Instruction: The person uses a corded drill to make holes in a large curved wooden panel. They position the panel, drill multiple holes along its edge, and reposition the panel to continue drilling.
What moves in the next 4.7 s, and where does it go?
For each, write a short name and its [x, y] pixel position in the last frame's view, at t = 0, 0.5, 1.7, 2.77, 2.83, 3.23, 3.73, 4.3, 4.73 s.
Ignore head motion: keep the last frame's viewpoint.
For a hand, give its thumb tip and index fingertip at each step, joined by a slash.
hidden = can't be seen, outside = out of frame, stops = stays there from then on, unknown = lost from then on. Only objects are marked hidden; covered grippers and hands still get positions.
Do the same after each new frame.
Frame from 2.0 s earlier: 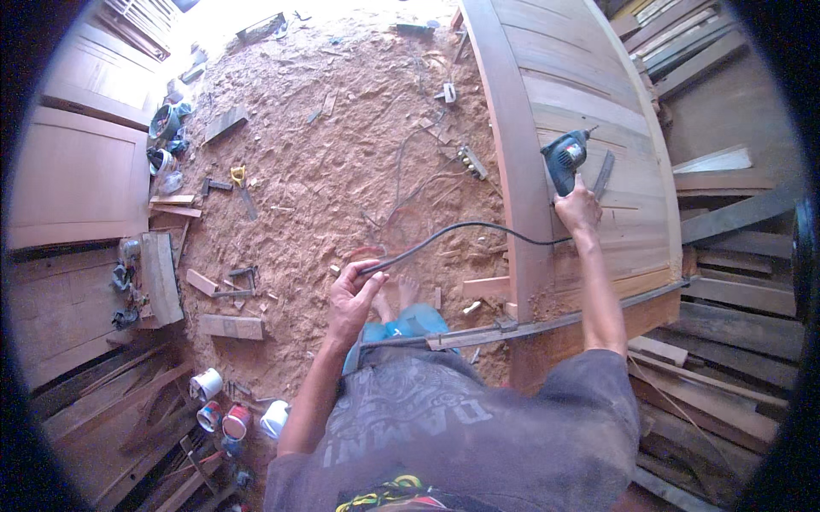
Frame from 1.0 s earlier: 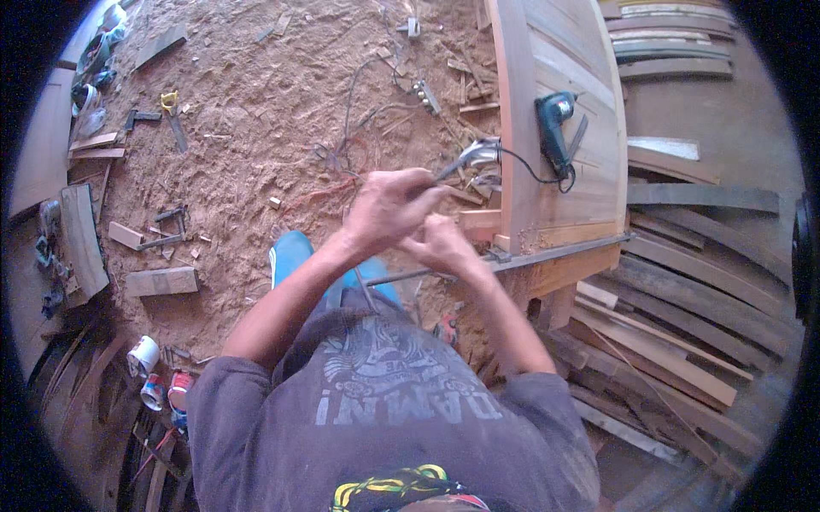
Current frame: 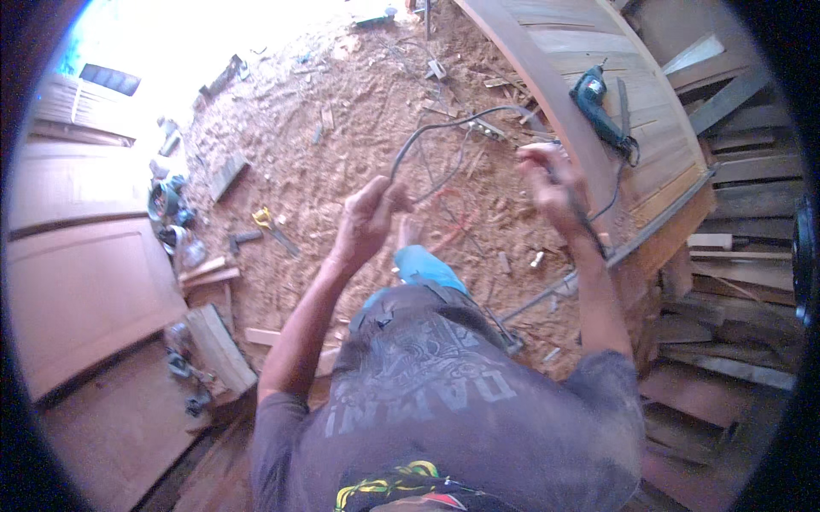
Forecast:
teal electric drill: [593, 101] [593, 101] [593, 101] [593, 101] [593, 101] [597, 108] [597, 103] [601, 128] [507, 66]
black drill power cord: [474, 118] [434, 118] [508, 85] [454, 132] [450, 142] hidden hidden hidden hidden
left hand: [398, 191]/[400, 198] [336, 101]/[376, 114] [460, 96]/[477, 92] [435, 86]/[421, 84] [429, 87]/[418, 86] [342, 116]/[342, 125] [369, 89]/[366, 91] [557, 125]/[595, 103] [473, 65]/[502, 68]
right hand: [521, 162]/[527, 149] [462, 102]/[453, 140] [482, 82]/[469, 86] [467, 151]/[492, 147] [463, 158]/[490, 155] [591, 98]/[618, 117] [593, 81]/[606, 95] [649, 137]/[629, 145] [502, 57]/[541, 102]

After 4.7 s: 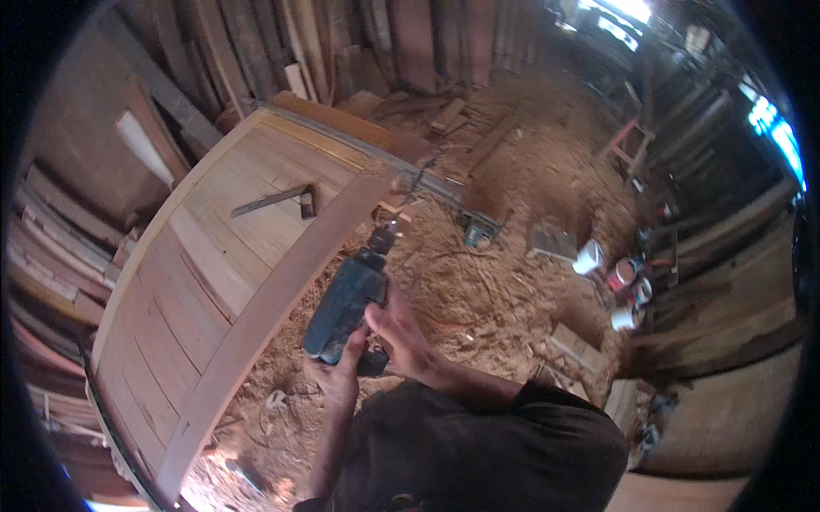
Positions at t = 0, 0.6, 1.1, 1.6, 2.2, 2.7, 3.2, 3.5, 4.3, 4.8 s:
teal electric drill: [346, 305] [134, 263] [151, 185] [388, 210] [389, 245] [358, 232] [180, 199] [299, 237] [346, 296] [364, 300]
black drill power cord: hidden [343, 317] [393, 256] [470, 278] [459, 316] [423, 316] [392, 329] [383, 324] [378, 337] [412, 298]
left hand: [357, 333]/[334, 313] [122, 306]/[156, 261] [145, 191]/[152, 186] [403, 225]/[374, 199] [426, 242]/[392, 202] [354, 237]/[337, 224] [181, 181]/[174, 179] [317, 247]/[283, 223] [379, 286]/[349, 262] [363, 304]/[345, 289]
right hand: [374, 302]/[368, 266] [389, 364]/[389, 348] [574, 304]/[577, 294] [458, 218]/[458, 196] [352, 249]/[354, 235] [452, 359]/[427, 319] [483, 345]/[471, 338] [367, 244]/[360, 234] [320, 264]/[324, 265] [428, 301]/[432, 289]

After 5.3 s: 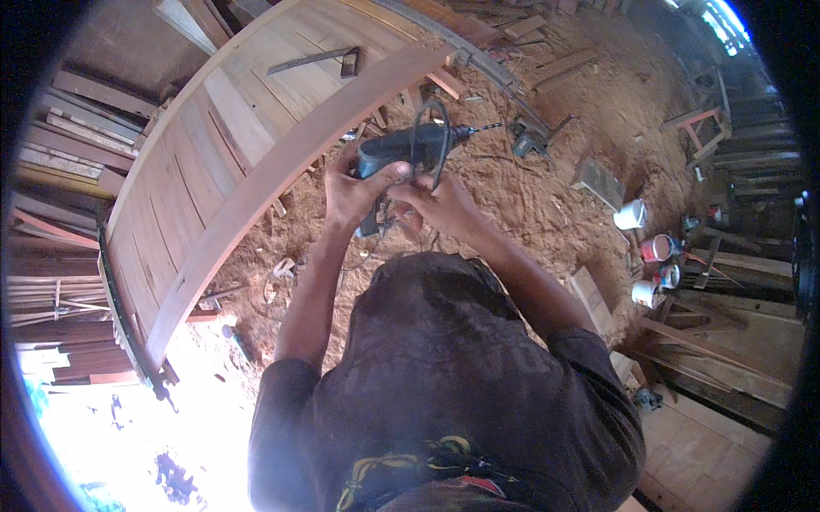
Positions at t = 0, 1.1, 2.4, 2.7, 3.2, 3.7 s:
teal electric drill: [404, 151] [419, 156] [383, 134] [379, 149] [369, 142] [373, 130]
black drill power cord: [438, 166] [405, 219] [398, 209] [421, 214] [438, 166] [417, 192]
left hand: [403, 165]/[386, 145] [398, 169]/[389, 138] [356, 132]/[351, 134] [327, 151]/[356, 148] [329, 146]/[351, 147] [336, 134]/[340, 126]
right hand: [394, 187]/[395, 193] [442, 187]/[441, 181] [429, 248]/[432, 241] [450, 211]/[459, 212] [625, 166]/[608, 120] [430, 176]/[428, 167]

